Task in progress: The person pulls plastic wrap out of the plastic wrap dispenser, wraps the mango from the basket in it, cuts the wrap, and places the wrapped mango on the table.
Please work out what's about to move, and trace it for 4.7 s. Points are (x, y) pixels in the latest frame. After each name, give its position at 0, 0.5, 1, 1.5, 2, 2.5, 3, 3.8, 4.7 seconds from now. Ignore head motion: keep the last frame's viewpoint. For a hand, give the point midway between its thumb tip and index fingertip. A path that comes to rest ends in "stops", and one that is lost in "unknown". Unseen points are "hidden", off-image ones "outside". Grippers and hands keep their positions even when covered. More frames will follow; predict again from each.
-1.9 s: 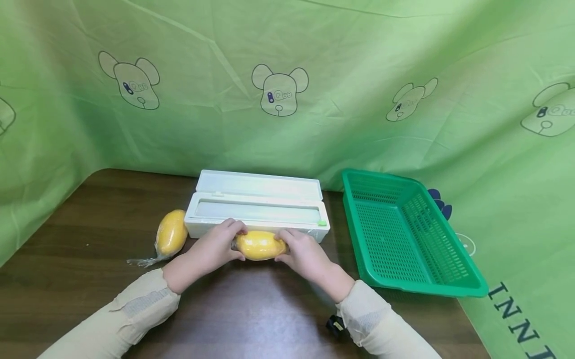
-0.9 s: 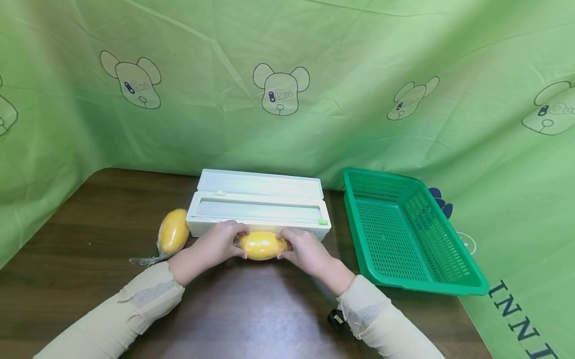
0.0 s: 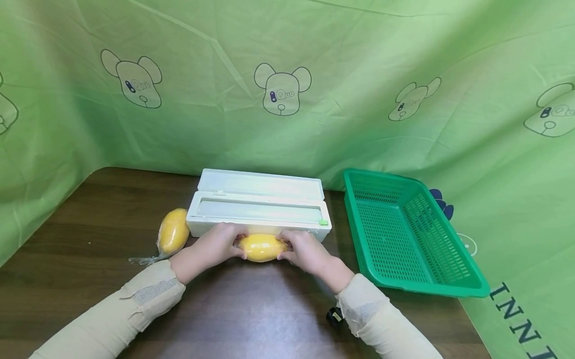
left hand: (252, 250) (252, 251) (253, 253) (254, 253) (252, 253) (258, 237) (322, 216) (330, 223) (325, 223)
right hand: (283, 251) (283, 253) (281, 254) (299, 231) (325, 221) stops

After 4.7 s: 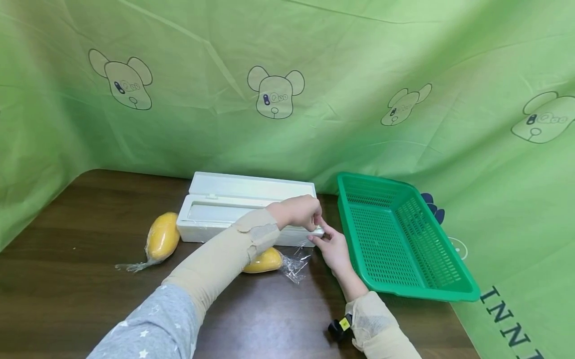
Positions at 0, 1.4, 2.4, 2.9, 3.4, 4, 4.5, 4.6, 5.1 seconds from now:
yellow mango in plastic wrap: (262, 261) (262, 261) (262, 261) (262, 261) (262, 261) (262, 261) (262, 261) (262, 261) (262, 279)
green sliding cutter tab: (316, 226) (259, 223) (230, 222) (218, 221) (209, 220) (191, 220) (186, 219) stops
left hand: (318, 227) (264, 226) (232, 224) (220, 222) (209, 222) (192, 220) (187, 220) (188, 220) (257, 289)

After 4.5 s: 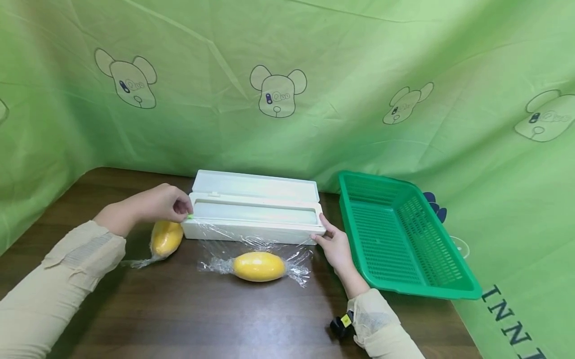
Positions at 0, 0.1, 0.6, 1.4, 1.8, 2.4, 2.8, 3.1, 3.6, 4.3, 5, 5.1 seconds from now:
yellow mango in plastic wrap: (259, 267) (259, 267) (263, 271) (262, 265) (261, 262) (257, 259) stops
left hand: (190, 217) (191, 217) (259, 285) (261, 271) (258, 266) (257, 261) (257, 259) (256, 258) (254, 257) (255, 259) (250, 247) (250, 247)
right hand: (322, 226) (323, 226) (323, 226) (316, 253) (305, 275) (291, 288) (279, 291) (271, 283) (269, 276) (267, 259) stops

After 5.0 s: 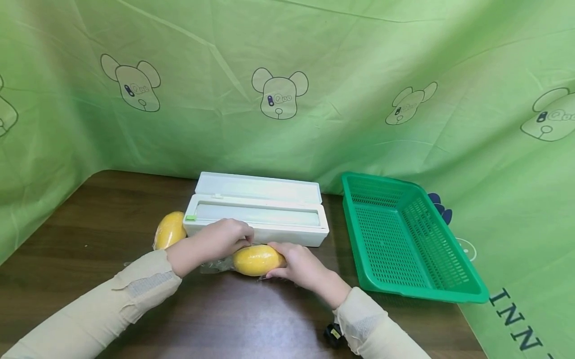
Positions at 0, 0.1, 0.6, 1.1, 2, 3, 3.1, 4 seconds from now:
left hand: (252, 248) (252, 248) (247, 249) (254, 247) (250, 262) (254, 260) stops

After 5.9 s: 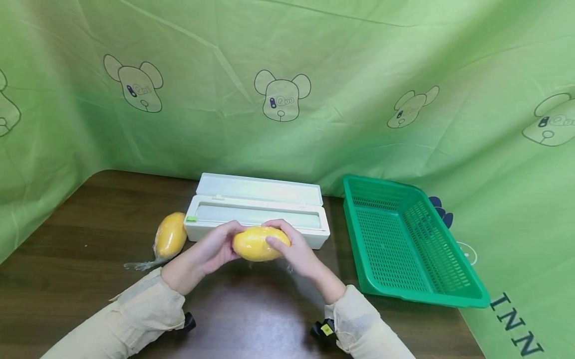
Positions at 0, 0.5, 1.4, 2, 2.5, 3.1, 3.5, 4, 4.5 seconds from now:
yellow mango in plastic wrap: (261, 243) (262, 244) (259, 245) (258, 247) (262, 250) (260, 249) (256, 249) (256, 257) (256, 252)
left hand: (256, 230) (255, 232) (263, 227) (263, 230) (265, 236) (265, 235) (261, 238) (264, 245) (260, 241)
right hand: (268, 235) (281, 221) (280, 222) (279, 226) (285, 228) (278, 231) (259, 255) (262, 260) (266, 246)

